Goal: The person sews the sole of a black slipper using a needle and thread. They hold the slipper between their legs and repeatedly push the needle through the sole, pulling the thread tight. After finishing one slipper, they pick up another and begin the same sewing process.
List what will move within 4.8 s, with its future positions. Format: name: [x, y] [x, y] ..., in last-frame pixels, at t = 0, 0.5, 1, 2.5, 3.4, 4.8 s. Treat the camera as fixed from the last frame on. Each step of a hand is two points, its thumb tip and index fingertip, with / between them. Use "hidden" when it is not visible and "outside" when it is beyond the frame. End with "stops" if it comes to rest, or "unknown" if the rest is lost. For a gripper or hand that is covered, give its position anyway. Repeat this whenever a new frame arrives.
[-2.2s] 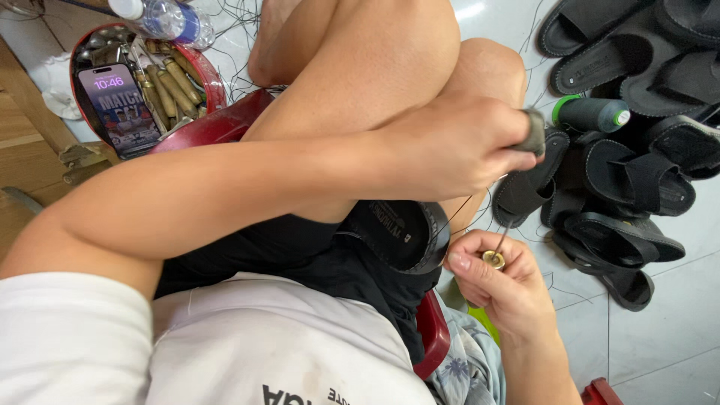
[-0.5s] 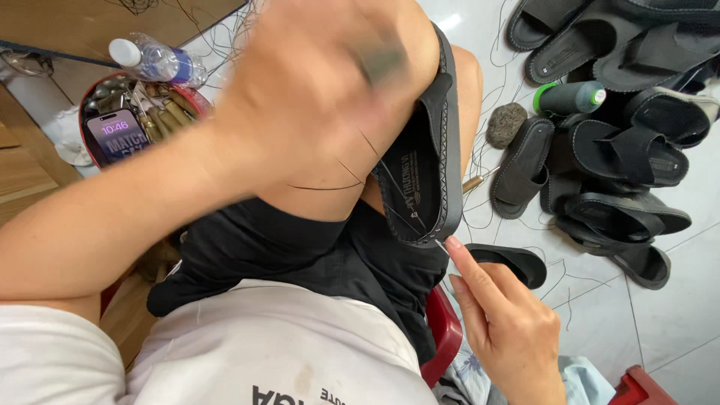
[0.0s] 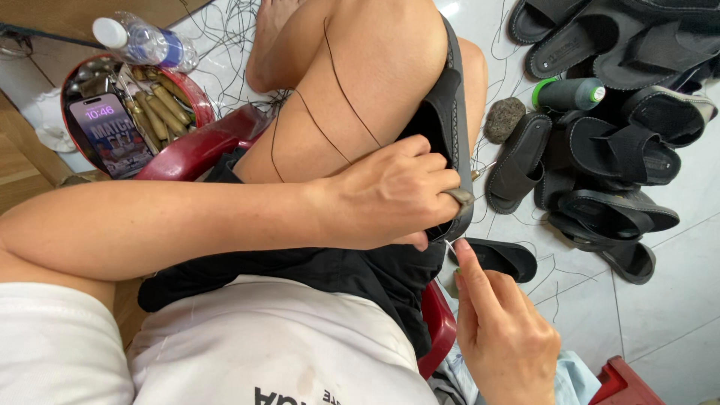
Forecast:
brass-handled sewing awl: [459, 261] [463, 268] [465, 278] [586, 271] [541, 271] [477, 269]
black slipper with stitched sole: [441, 129] [441, 132] [438, 145] [434, 150] [443, 227] [443, 227]
black sewing thread: [335, 141] [333, 138] [303, 167] [408, 218] [418, 43] [401, 91]
left hand: [422, 243]/[420, 208] [418, 239]/[430, 209] [427, 250]/[428, 239] [394, 224]/[367, 213] [499, 148]/[457, 92] [422, 271]/[423, 266]
right hand: [469, 275]/[464, 244] [454, 264]/[454, 254] [449, 271]/[466, 244] [560, 250]/[565, 265] [493, 274]/[489, 271] [459, 265]/[468, 250]

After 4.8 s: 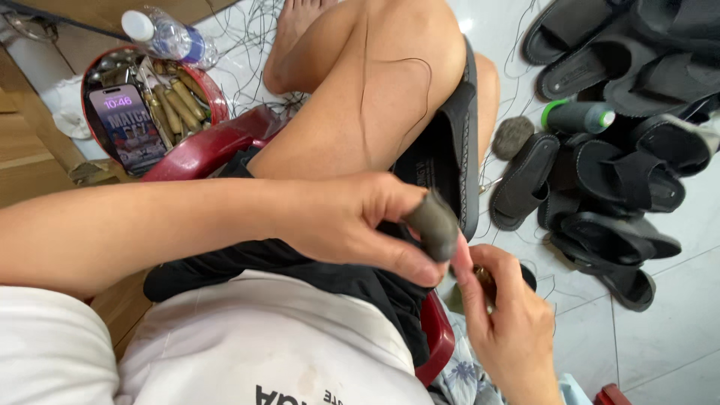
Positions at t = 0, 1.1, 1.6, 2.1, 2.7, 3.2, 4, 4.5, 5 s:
brass-handled sewing awl: [483, 278] [505, 292] [487, 279] [550, 281] [516, 262] [474, 258] [441, 264] [448, 274] [485, 276]
black slipper with stitched sole: [448, 152] [463, 143] [472, 145] [458, 164] [458, 164] [458, 164] [444, 149] stops
black sewing thread: [425, 96] [382, 57] [398, 92] [449, 236] [472, 185] [418, 176] [363, 89] [426, 245] [444, 268]
left hand: [433, 274]/[434, 269] [442, 198]/[424, 209] [435, 200]/[403, 216] [402, 245]/[377, 241] [523, 86]/[472, 74] [461, 144]/[468, 131] [404, 238]/[398, 224] [417, 257]/[419, 241] [401, 229]/[399, 241]
right hand: [465, 273]/[474, 259] [457, 278]/[468, 258] [441, 243]/[461, 224] [497, 269]/[522, 232] [483, 257]/[476, 256] [488, 282]/[476, 243] [439, 274]/[439, 264] [443, 274]/[453, 247] [466, 303]/[455, 303]

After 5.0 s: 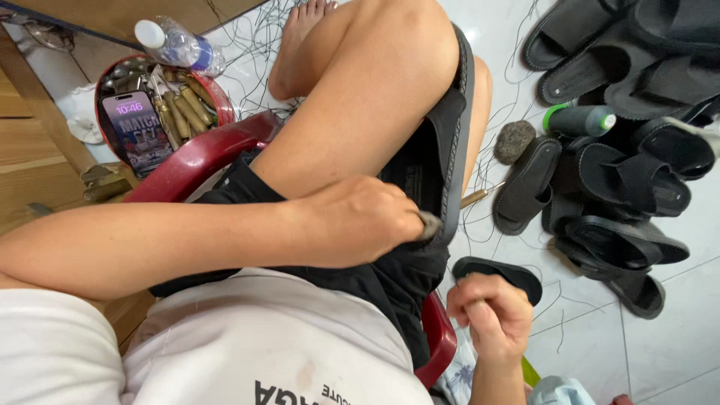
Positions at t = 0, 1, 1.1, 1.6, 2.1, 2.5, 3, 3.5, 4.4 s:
brass-handled sewing awl: [481, 274] [551, 280] [485, 272] [489, 260] [453, 256] [448, 255] [468, 264] [458, 261] [494, 268]
black sewing thread: [439, 264] [421, 238] [441, 238] [445, 193] [398, 126] [353, 141] [329, 138] [336, 132] [350, 121]
left hand: [397, 225]/[394, 237] [387, 249]/[360, 240] [411, 257]/[393, 263] [479, 103]/[438, 91] [352, 1]/[348, 31] [407, 255]/[411, 206] [403, 258]/[398, 249] [415, 231]/[398, 221] [402, 213]/[376, 227]
right hand: [461, 299]/[450, 300] [502, 263]/[512, 241] [455, 291]/[468, 247] [458, 259]/[453, 260] [469, 278]/[456, 241] [462, 279]/[450, 242] [454, 269]/[458, 248] [481, 286]/[464, 245] [453, 238]/[458, 226]

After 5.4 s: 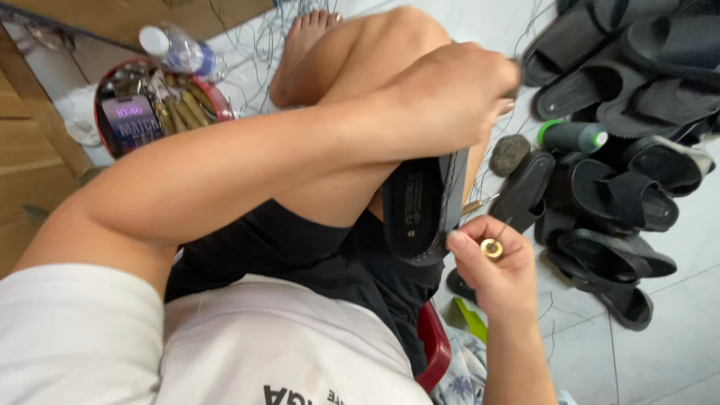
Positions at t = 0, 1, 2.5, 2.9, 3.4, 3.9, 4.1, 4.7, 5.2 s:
brass-handled sewing awl: [492, 247] [469, 322] [406, 324] [410, 337] [415, 355] [421, 345] [428, 351] [428, 325] [432, 308]
black sewing thread: [452, 191] hidden hidden hidden [392, 321] [364, 248] [365, 253] [377, 279] [386, 297]
left hand: [497, 102]/[480, 108] [386, 337]/[426, 296] [372, 310]/[380, 308] [367, 294]/[353, 285] [365, 283]/[353, 295] [367, 309]/[357, 309] [376, 337]/[355, 328] [346, 299]/[344, 308] [351, 261]/[348, 272]
right hand: [451, 229]/[461, 238] [459, 326]/[463, 284] [391, 324]/[406, 298] [419, 336]/[411, 302] [415, 353]/[399, 346] [402, 345]/[403, 333] [411, 353]/[410, 343] [396, 326]/[406, 309] [399, 306]/[395, 302]

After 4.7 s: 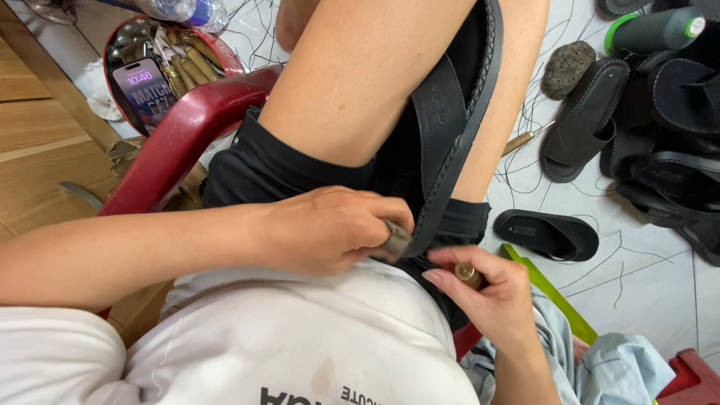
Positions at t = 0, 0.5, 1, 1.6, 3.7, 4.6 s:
brass-handled sewing awl: [467, 273] [471, 255] [436, 250] [429, 249] [575, 253] [531, 247]
black slipper with stitched sole: [441, 129] [446, 123] [428, 138] [447, 124] [443, 130] [443, 130]
black sewing thread: [404, 226] [417, 246] [381, 221] [312, 97] [400, 230] [385, 68]
left hand: [368, 249]/[366, 259] [373, 210]/[371, 222] [340, 63]/[335, 58] [393, 256]/[395, 213] [381, 234]/[359, 220] [473, 246]/[429, 136]
right hand: [430, 276]/[440, 257] [432, 255]/[428, 251] [455, 276]/[441, 237] [445, 271]/[433, 237] [531, 235]/[530, 245] [479, 259]/[484, 253]

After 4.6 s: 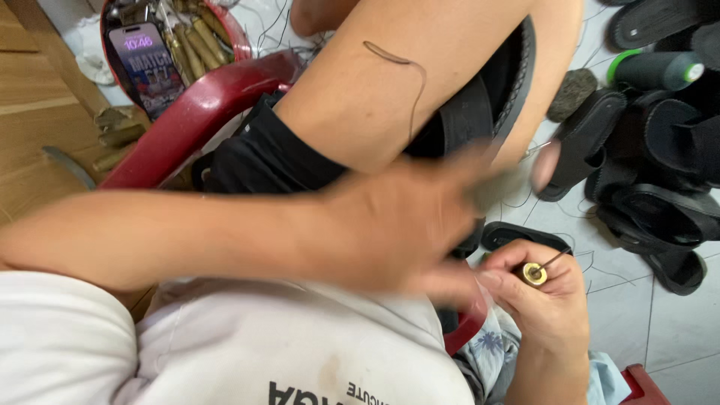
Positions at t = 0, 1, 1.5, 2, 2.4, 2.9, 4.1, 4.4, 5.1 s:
brass-handled sewing awl: [534, 273] [444, 260] [457, 278] [467, 271] [458, 275] [461, 311] [538, 296] [491, 266] [484, 261]
black slipper with stitched sole: [478, 113] [471, 134] [461, 133] [456, 147] [462, 140] [462, 145] [460, 148] stops
black sewing thread: [421, 84] [325, 100] [300, 85] [283, 152] [282, 129] [281, 121] [399, 234] [427, 260] [395, 224]
left hand: [493, 271]/[460, 159] [404, 268]/[415, 224] [415, 250]/[414, 250] [405, 224]/[380, 234] [405, 227]/[395, 235] [399, 234]/[384, 239] [377, 226]/[374, 241] [373, 270]/[373, 274] [404, 131]/[418, 108]
right hand: [483, 278]/[488, 273] [446, 273]/[441, 258] [440, 275]/[450, 250] [473, 291]/[471, 253] [444, 279]/[454, 240] [456, 318]/[439, 289] [505, 294]/[537, 250] [455, 268]/[454, 273] [488, 275]/[481, 232]

